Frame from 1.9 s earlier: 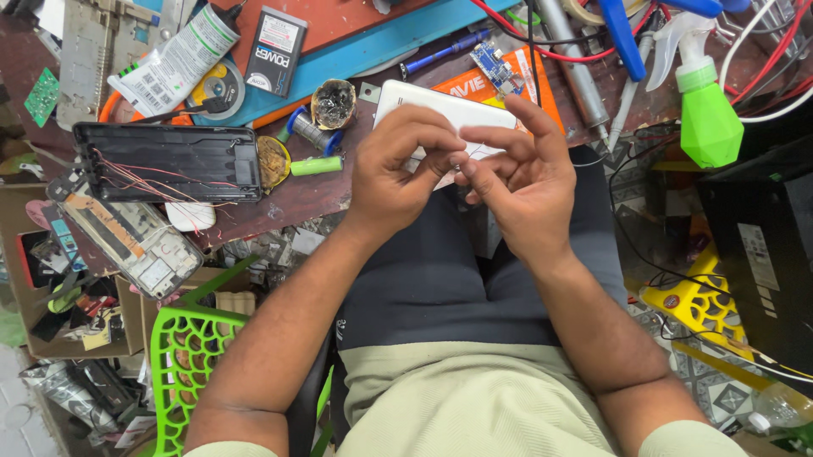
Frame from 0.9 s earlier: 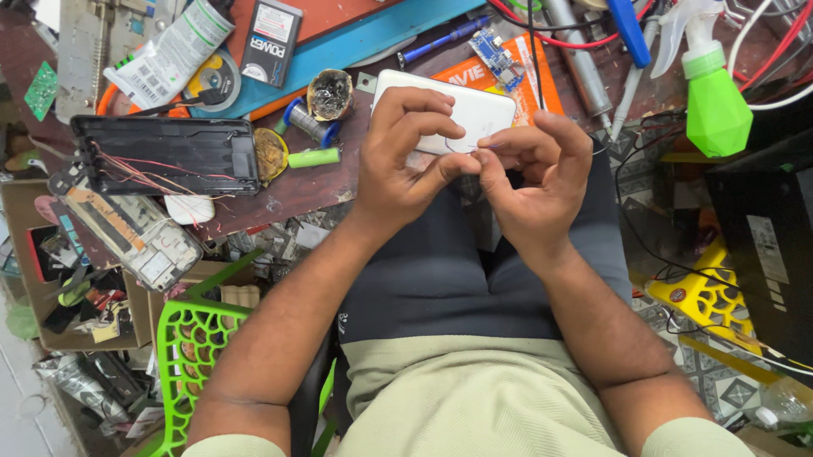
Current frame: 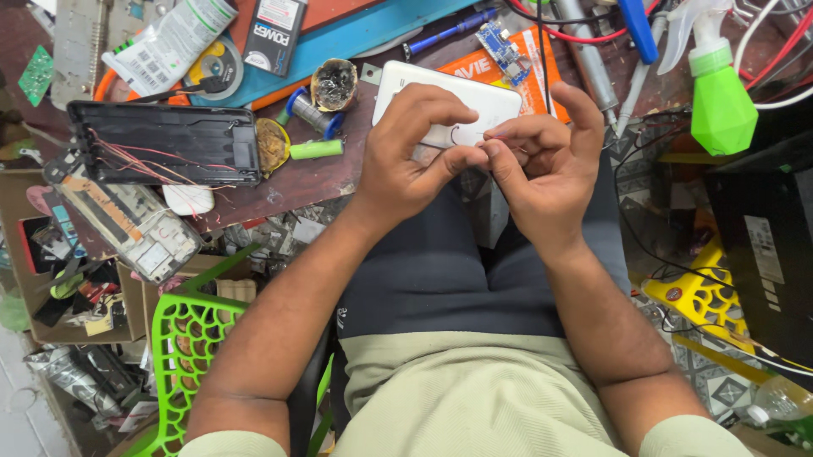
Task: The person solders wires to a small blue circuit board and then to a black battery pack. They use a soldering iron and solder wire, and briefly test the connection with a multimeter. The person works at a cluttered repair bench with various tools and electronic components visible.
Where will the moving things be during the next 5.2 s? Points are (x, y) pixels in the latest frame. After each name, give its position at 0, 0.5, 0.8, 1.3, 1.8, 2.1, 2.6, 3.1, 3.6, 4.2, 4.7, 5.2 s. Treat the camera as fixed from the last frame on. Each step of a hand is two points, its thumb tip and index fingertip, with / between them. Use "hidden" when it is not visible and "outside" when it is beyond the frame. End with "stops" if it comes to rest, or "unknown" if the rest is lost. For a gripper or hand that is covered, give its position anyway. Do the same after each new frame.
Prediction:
thin red and blue wires: (467, 142) (470, 151) (469, 136) (496, 122) (500, 125) (497, 129) (491, 117) (483, 121) (480, 142) (489, 130) (492, 128) (492, 109)
round yellow flux tin: (271, 145) (271, 145) (271, 145) (271, 145) (274, 134) (274, 123) (286, 130) (572, 149) (556, 112) (524, 116) (521, 120) (532, 121)
left hand: (479, 158)/(462, 124) (474, 133)/(458, 132) (491, 139)/(472, 124) (497, 130)/(479, 119) (501, 134)/(486, 125) (498, 134)/(483, 126) (494, 127)/(489, 113) (475, 131)/(467, 117) (477, 122)/(480, 111) (486, 116)/(486, 106) stops
right hand: (492, 146)/(557, 93) (482, 153)/(533, 96) (503, 147)/(557, 94) (525, 117)/(576, 74) (283, 168)/(279, 98) (275, 152)/(285, 99) (289, 158)/(320, 116) (549, 183)/(612, 110) (544, 147)/(586, 83) (517, 144)/(548, 90) (516, 146)/(542, 99) (524, 150)/(560, 94)

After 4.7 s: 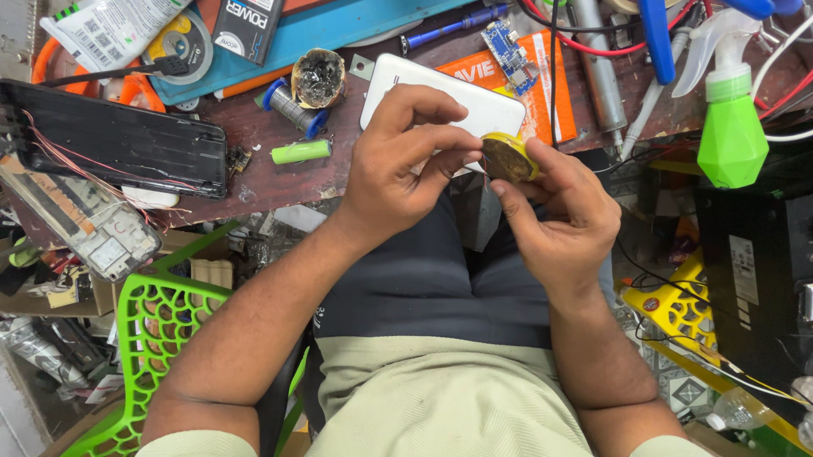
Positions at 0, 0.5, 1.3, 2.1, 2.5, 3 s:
thin red and blue wires: (475, 168) (476, 149) (478, 156) (456, 144) (463, 153) (455, 146)
left hand: (475, 154)/(471, 143) (473, 159)/(469, 140) (476, 169)/(472, 151) (465, 159)/(454, 151) (470, 166)/(456, 159) (467, 161)/(449, 158)
right hand: (501, 183)/(532, 139) (509, 188)/(552, 135) (494, 191)/(529, 146) (491, 199)/(533, 148) (493, 196)/(537, 146) (492, 197)/(533, 153)

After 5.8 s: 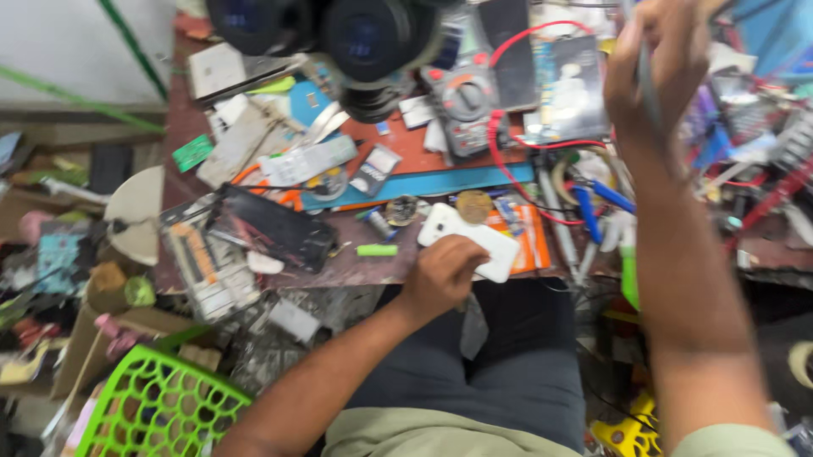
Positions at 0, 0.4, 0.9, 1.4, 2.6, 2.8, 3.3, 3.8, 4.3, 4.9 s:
thin red and blue wires: (484, 258) (494, 273) hidden hidden hidden hidden (493, 255) (498, 244) (490, 238) (490, 238)
gray soldering iron: (647, 76) (652, 244) (536, 286) (457, 278) (514, 277) (599, 279) (580, 308) (567, 290) (559, 287) (558, 289)
right hand: (643, 6)/outside (691, 265)/(676, 274) (527, 292)/(536, 265) (419, 260)/(429, 259) (483, 268)/(500, 254) (587, 276)/(618, 282) (566, 295)/(585, 301) (569, 282)/(583, 291) (553, 277)/(581, 287) (548, 280)/(576, 289)

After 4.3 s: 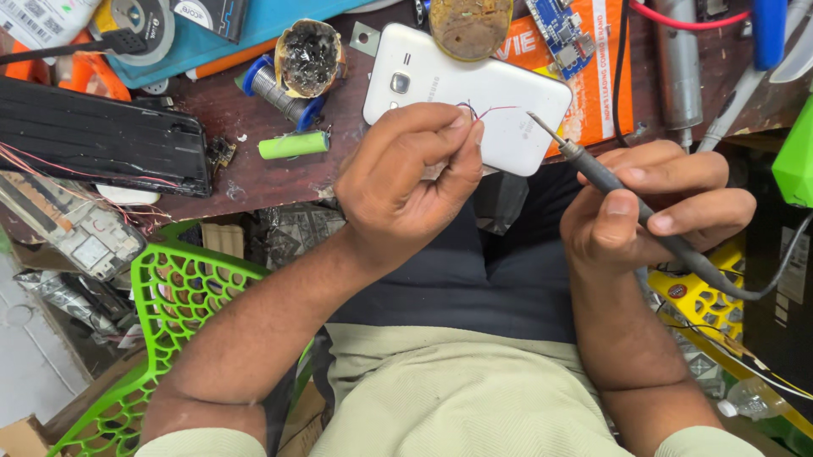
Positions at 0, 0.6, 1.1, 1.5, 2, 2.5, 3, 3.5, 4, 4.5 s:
gray soldering iron: (625, 201) (623, 200) (614, 200) (612, 200) (641, 205) (627, 200) (615, 197) (607, 197) stops
left hand: (479, 132)/(457, 133) (481, 134)/(459, 137) (483, 138)/(461, 139) (484, 141)/(463, 142) (484, 137)/(462, 137) (486, 132)/(464, 128) (488, 130)/(469, 130) (486, 131)/(464, 132) (480, 129)/(462, 125) (489, 133)/(474, 119)
right hand: (616, 185)/(675, 195) (605, 184)/(663, 196) (595, 186)/(651, 194) (589, 184)/(647, 194) (629, 187)/(684, 199) (602, 198)/(648, 182) (586, 188)/(636, 181) (573, 192)/(623, 181) (573, 185)/(624, 177) (562, 185)/(618, 178)

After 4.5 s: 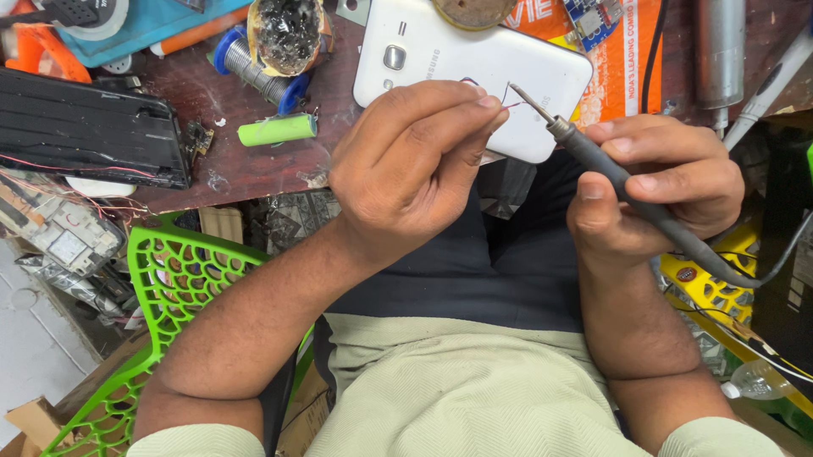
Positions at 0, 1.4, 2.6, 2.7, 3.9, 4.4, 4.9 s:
thin red and blue wires: (500, 103) (495, 130) (456, 126) (464, 119) (483, 99) (475, 119) (478, 147)
gray soldering iron: (631, 188) (717, 159) (653, 173) (635, 150) (670, 142) (634, 157) (615, 181)
small blue circuit board: (591, 16) (591, 16) (525, 130) (531, 116) (562, 91) (544, 117) (535, 153)
left hand: (504, 120)/(488, 104) (492, 141)/(475, 128) (450, 159)/(466, 132) (460, 153)/(472, 127) (497, 121)/(480, 110) (479, 155)/(478, 140) (481, 169)/(475, 153)
right hand: (584, 178)/(649, 170) (586, 143)/(681, 173) (527, 150)/(610, 193) (520, 134)/(603, 169) (529, 138)/(634, 158) (526, 134)/(603, 163) (510, 166)/(583, 193)

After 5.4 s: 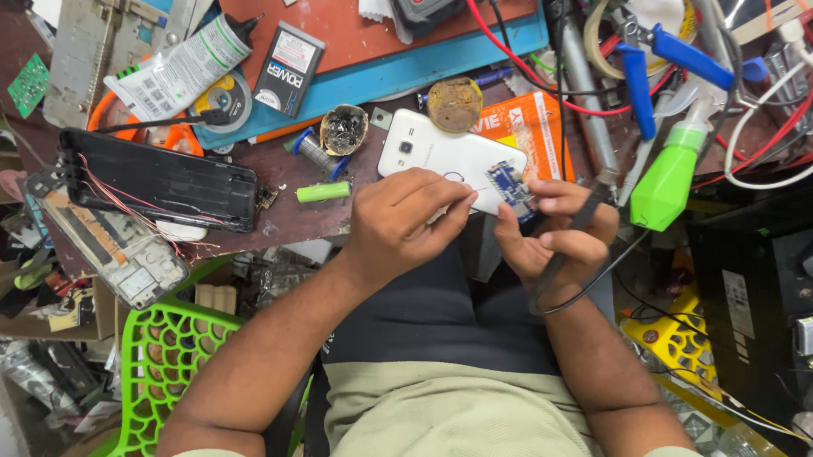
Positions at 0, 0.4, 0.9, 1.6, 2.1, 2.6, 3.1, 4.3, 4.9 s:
thin red and blue wires: (461, 182) (463, 182) (464, 185) (459, 177) (463, 180) (461, 180) (460, 180) (462, 180) (471, 198)
gray soldering iron: (578, 228) (599, 240) (592, 239) (574, 215) (561, 233) (560, 249) (558, 260) (565, 250) (561, 218)
small blue circuit board: (512, 189) (527, 197) (519, 196) (496, 179) (493, 177) (487, 178) (487, 177) (493, 183) (511, 181)
left hand: (469, 198)/(462, 193) (471, 198)/(459, 195) (469, 201)/(457, 196) (466, 191)/(449, 201) (463, 194)/(446, 203) (461, 192)/(444, 203) (462, 190)/(444, 202) (463, 190)/(447, 201) (476, 207)/(461, 180)
right hand: (497, 208)/(559, 229) (510, 214)/(575, 248) (502, 209)/(569, 241) (546, 216)/(586, 183) (535, 222)/(548, 200) (529, 218)/(538, 212) (519, 221)/(537, 216) (537, 230)/(560, 216) (499, 195)/(545, 206)

